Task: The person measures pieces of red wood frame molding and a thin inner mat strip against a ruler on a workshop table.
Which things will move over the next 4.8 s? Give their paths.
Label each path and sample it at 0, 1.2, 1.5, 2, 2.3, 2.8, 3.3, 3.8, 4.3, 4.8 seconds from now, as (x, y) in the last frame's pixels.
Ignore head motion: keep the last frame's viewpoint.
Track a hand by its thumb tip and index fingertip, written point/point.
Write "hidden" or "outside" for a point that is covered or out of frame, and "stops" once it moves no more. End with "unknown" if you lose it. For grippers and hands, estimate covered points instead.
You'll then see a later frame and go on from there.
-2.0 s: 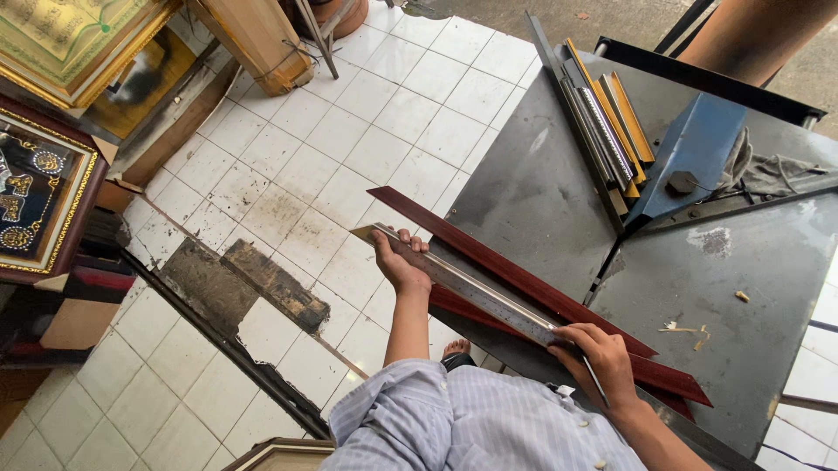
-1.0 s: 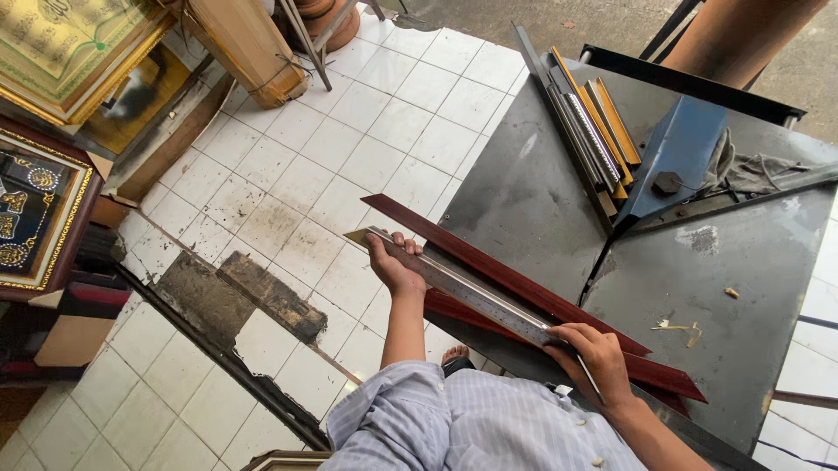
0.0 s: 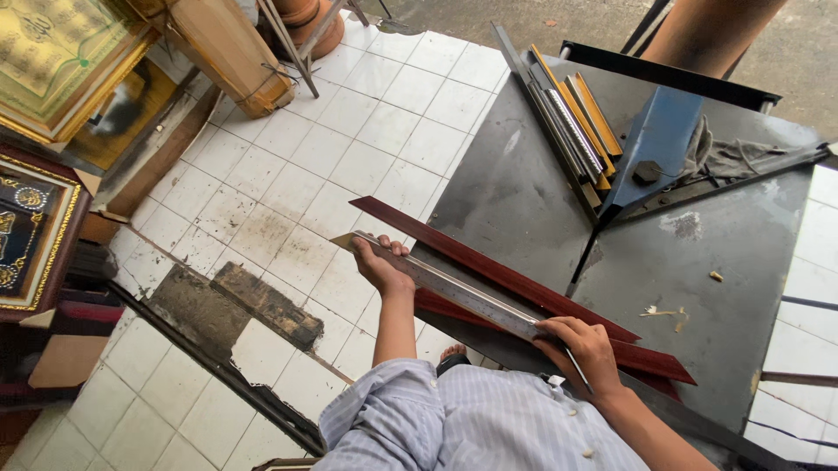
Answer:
long steel ruler: (532, 331) (580, 360) (583, 362) (576, 358) (579, 364) stops
red molding piece with pale back: (443, 279) (440, 300) (437, 304) (429, 302) stops
black pencil: (577, 369) (608, 329) (604, 320) (588, 314) (592, 316) (593, 319) (590, 321) stops
left hand: (356, 239)/(371, 241) (354, 255)/(365, 258) (349, 260)/(363, 262) stops
right hand: (538, 342)/(536, 327) (562, 303)/(553, 321) (557, 304)/(554, 327) (544, 309)/(554, 333) (547, 310)/(555, 334) (549, 313)/(557, 336) stops

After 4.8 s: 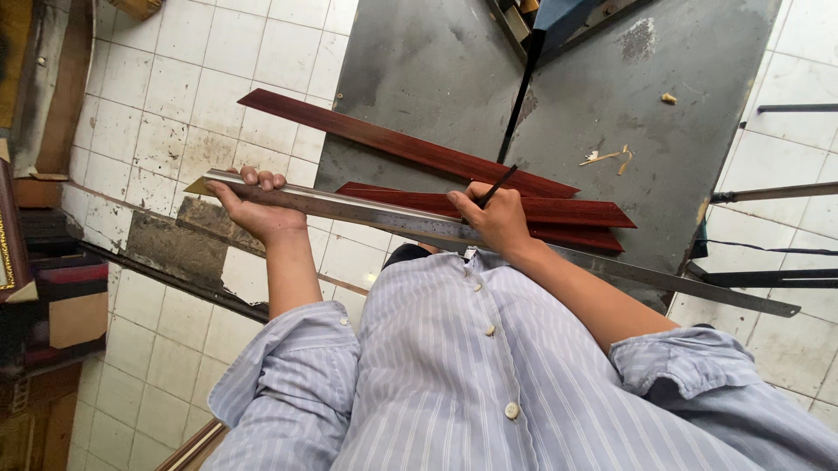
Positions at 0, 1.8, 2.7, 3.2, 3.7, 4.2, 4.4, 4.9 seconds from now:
long steel ruler: (484, 241) (518, 250) (519, 255) (519, 255) (502, 252) (498, 253) (497, 249) (465, 226)
red molding piece with pale back: (327, 199) (129, 107) (319, 82) (401, 44) outside (668, 70) (676, 91) (686, 105)
black pencil: (492, 191) hidden (585, 156) (572, 168) stops
red frame molding: (440, 204) (464, 198) (446, 199) (446, 199) (446, 199) (446, 199) (446, 199) (438, 192)
red frame molding: (566, 237) (566, 237) (566, 237) (566, 237) (566, 237) (566, 237) (566, 237) (470, 213)
left hand: (213, 181)/(233, 174) outside outside outside (458, 241)/(461, 243) (447, 253)/(444, 234) (441, 245)/(426, 232) (386, 227)/(399, 214)
right hand: (451, 192)/(462, 211) (496, 249)/(483, 235) (613, 158)/(625, 147) (511, 134)/(468, 168) (566, 113)/(559, 77) (603, 138)/(597, 109) (620, 145)/(613, 122) (633, 145)/(629, 130)

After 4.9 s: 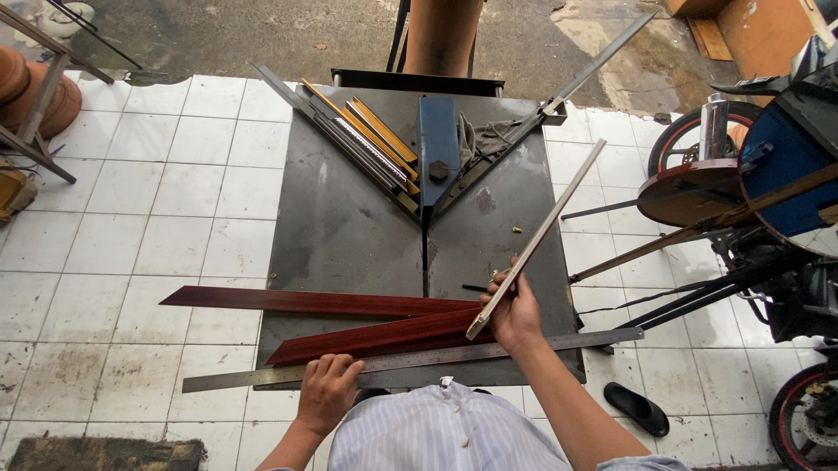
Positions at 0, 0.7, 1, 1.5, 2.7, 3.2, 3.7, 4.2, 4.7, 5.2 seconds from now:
red molding piece with pale back: (537, 239) (570, 243) (526, 235) (469, 217) (458, 210) (467, 242) (468, 250) (457, 245) (461, 243) (465, 202)
long red frame molding: (323, 302) (317, 338) (320, 323) stops
red frame molding: (390, 336) (421, 338) (404, 341) stops
red frame molding: (426, 345) (448, 348) (436, 348) (436, 348) hidden hidden hidden hidden hidden hidden
left hand: (350, 382)/(362, 366) (416, 363)/(424, 316) (419, 323)/(414, 299) (350, 301)/(347, 286) (335, 235)/(329, 213) (330, 229)/(323, 214) (325, 227)/(322, 211) (322, 226)/(319, 210) (323, 225)/(321, 210) (335, 227)/(329, 208)
right hand: (519, 267)/(512, 259) (543, 273)/(540, 261) (505, 268)/(501, 252) (446, 257)/(456, 242) (455, 217)/(473, 206) (475, 227)/(488, 217) (477, 229)/(486, 221) (462, 218)/(479, 211) (464, 212)/(488, 210) (461, 215)/(467, 195)

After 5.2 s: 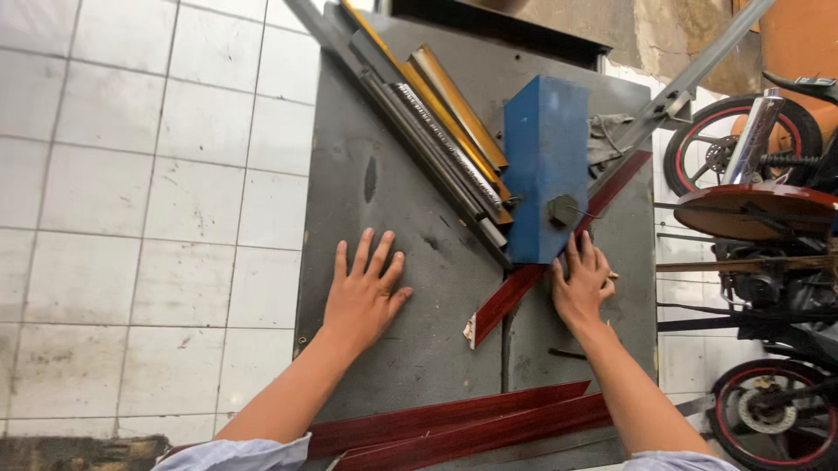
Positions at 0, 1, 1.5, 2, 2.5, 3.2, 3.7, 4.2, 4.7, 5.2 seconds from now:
red molding piece with pale back: (566, 246) (580, 179) (583, 231) (591, 220) (546, 272) (556, 277) (540, 275) (559, 273) (547, 271) (579, 212)
small red molding offcut: hidden hidden (498, 308) (468, 356) (456, 346) stops
left hand: (410, 293)/(398, 257) (426, 240)/(407, 194) (436, 302)/(423, 259) (446, 383)/(459, 344) (400, 259)/(389, 227) (400, 254)/(388, 221) (401, 252)/(389, 219) (401, 249)/(389, 216) (399, 248)/(389, 216) (415, 267)/(411, 217)
right hand: (558, 263)/(570, 237) (560, 199)/(577, 175) (565, 256)/(581, 229) (553, 260)/(573, 232) (560, 262)/(584, 240) (565, 262)/(574, 243) (562, 256)/(561, 241) (578, 256)/(590, 238) (559, 255)/(584, 235) (543, 248)/(566, 223)

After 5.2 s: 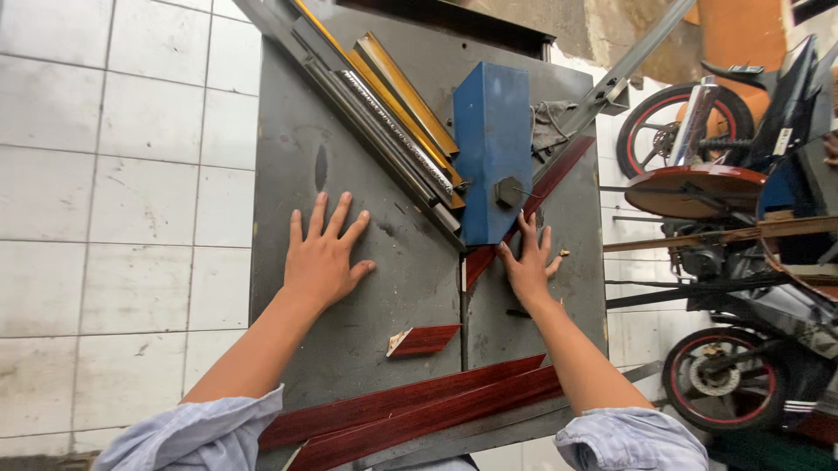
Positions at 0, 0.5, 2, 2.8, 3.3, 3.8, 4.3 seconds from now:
red molding piece with pale back: (530, 205) (546, 196) (497, 270) (523, 201) (527, 194) (542, 206) (519, 180)
left hand: (371, 267)/(365, 217) (378, 255)/(368, 204) (356, 289)/(346, 241) (362, 253)/(353, 206) (360, 252)/(352, 204) (359, 289)/(349, 243) (363, 236)/(353, 189)
right hand: (498, 242)/(519, 216) (505, 232)/(529, 205) (501, 259)/(534, 240) (493, 231)/(515, 212) (493, 229)/(517, 209) (500, 264)/(525, 243) (488, 216)/(511, 197)

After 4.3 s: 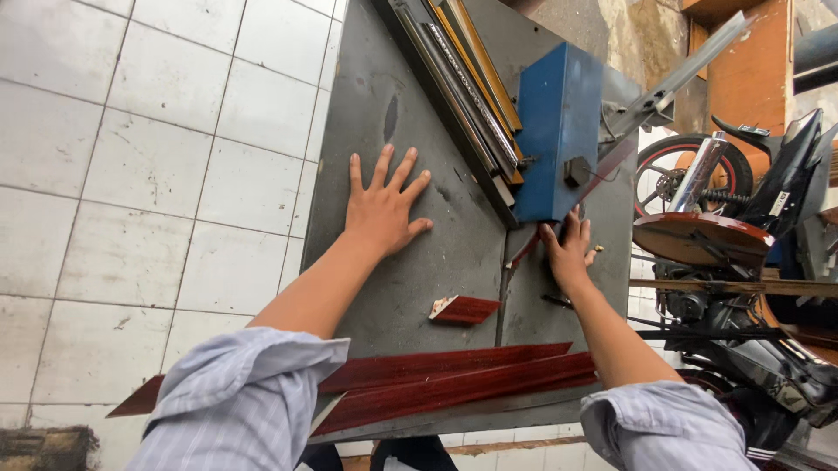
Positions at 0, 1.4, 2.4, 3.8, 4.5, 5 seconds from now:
red molding piece with pale back: (580, 194) (666, 242) (597, 216) (596, 206) (599, 206) (587, 204)
metal sliding fence stop: (657, 109) (657, 109) (653, 130) (631, 135) (613, 156) (619, 153)
left hand: (430, 224)/(426, 175) (671, 296)/(672, 289) (597, 228)/(605, 214) (591, 227)/(597, 212) (594, 225)/(597, 212) (583, 217)/(580, 213)
right hand: (544, 225)/(565, 209) (602, 286)/(598, 266) (662, 133)/(667, 133) (666, 118)/(662, 112) (654, 135)/(646, 130) (645, 160)/(656, 142)

